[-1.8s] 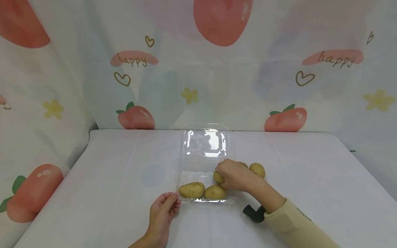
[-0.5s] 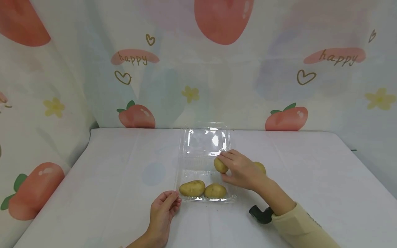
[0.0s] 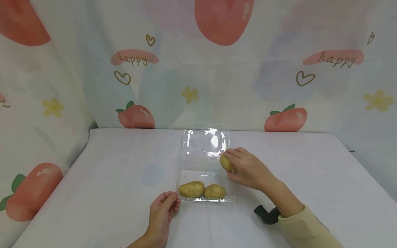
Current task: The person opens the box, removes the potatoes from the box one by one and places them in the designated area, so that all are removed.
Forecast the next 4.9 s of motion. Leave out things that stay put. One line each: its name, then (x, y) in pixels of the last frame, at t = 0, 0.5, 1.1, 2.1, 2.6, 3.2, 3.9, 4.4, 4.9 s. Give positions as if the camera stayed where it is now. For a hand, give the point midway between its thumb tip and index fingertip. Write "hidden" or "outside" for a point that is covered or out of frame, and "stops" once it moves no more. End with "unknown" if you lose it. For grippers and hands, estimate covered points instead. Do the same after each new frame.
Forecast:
small round potato: (227, 162) (237, 161) (249, 159) (271, 163) (274, 168) stops
right hand: (233, 162) (243, 161) (255, 160) (276, 165) (279, 169) (277, 171) stops

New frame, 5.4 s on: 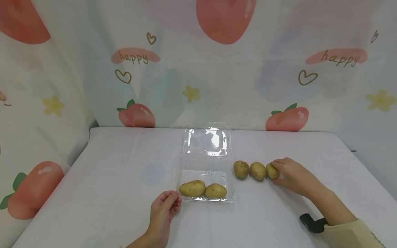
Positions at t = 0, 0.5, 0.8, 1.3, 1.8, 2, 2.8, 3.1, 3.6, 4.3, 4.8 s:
right hand: (279, 174) (279, 174) (278, 173) (260, 170) (244, 170) (239, 171) (224, 176) (220, 177) (212, 181) (203, 185) (201, 186)

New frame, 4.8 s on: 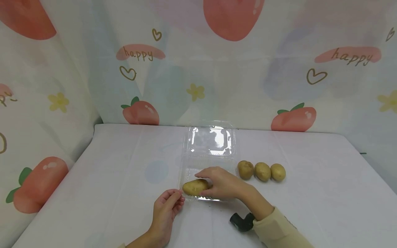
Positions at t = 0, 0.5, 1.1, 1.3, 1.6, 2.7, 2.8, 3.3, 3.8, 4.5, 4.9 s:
large long potato: (196, 187) (196, 187) (196, 186) (196, 186) (196, 186) (203, 179) (204, 179) (207, 178) (213, 175) (225, 171) (231, 170)
right hand: (205, 185) (204, 186) (203, 186) (203, 186) (203, 186) (210, 180) (211, 180) (215, 179) (222, 176) (232, 173) (237, 172)

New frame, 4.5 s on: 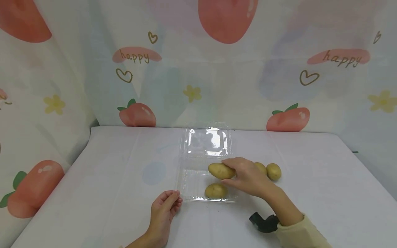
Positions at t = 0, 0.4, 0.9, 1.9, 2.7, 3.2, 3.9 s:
large long potato: (221, 171) (227, 170) (235, 171) (248, 176) (251, 187) (252, 189) (248, 189)
right hand: (229, 173) (234, 172) (241, 172) (255, 179) (258, 188) (258, 192) (255, 196)

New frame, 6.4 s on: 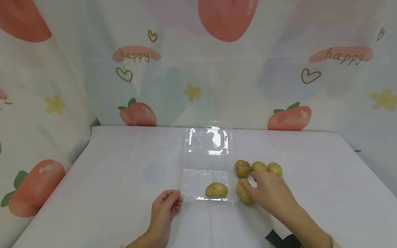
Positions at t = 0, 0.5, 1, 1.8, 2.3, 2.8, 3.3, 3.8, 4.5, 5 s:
medium oval potato: (216, 190) (216, 190) (216, 190) (216, 190) (216, 190) (216, 189) (215, 188) (214, 186) (213, 184) (213, 180)
right hand: (254, 184) (239, 183) (229, 177) (224, 183) (222, 185) (222, 189) (220, 187) (220, 187) (218, 189) (218, 180)

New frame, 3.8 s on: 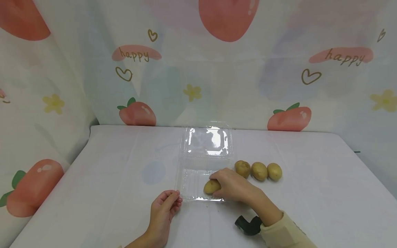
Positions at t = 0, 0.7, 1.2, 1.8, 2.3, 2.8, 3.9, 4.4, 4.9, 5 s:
medium oval potato: (213, 187) (213, 185) (213, 180) (215, 175) (220, 174) (229, 173) (251, 175) (258, 178) (261, 179) (261, 179)
right hand: (219, 188) (218, 189) (218, 181) (220, 177) (224, 175) (233, 173) (255, 180) (262, 177) (265, 179) (265, 180)

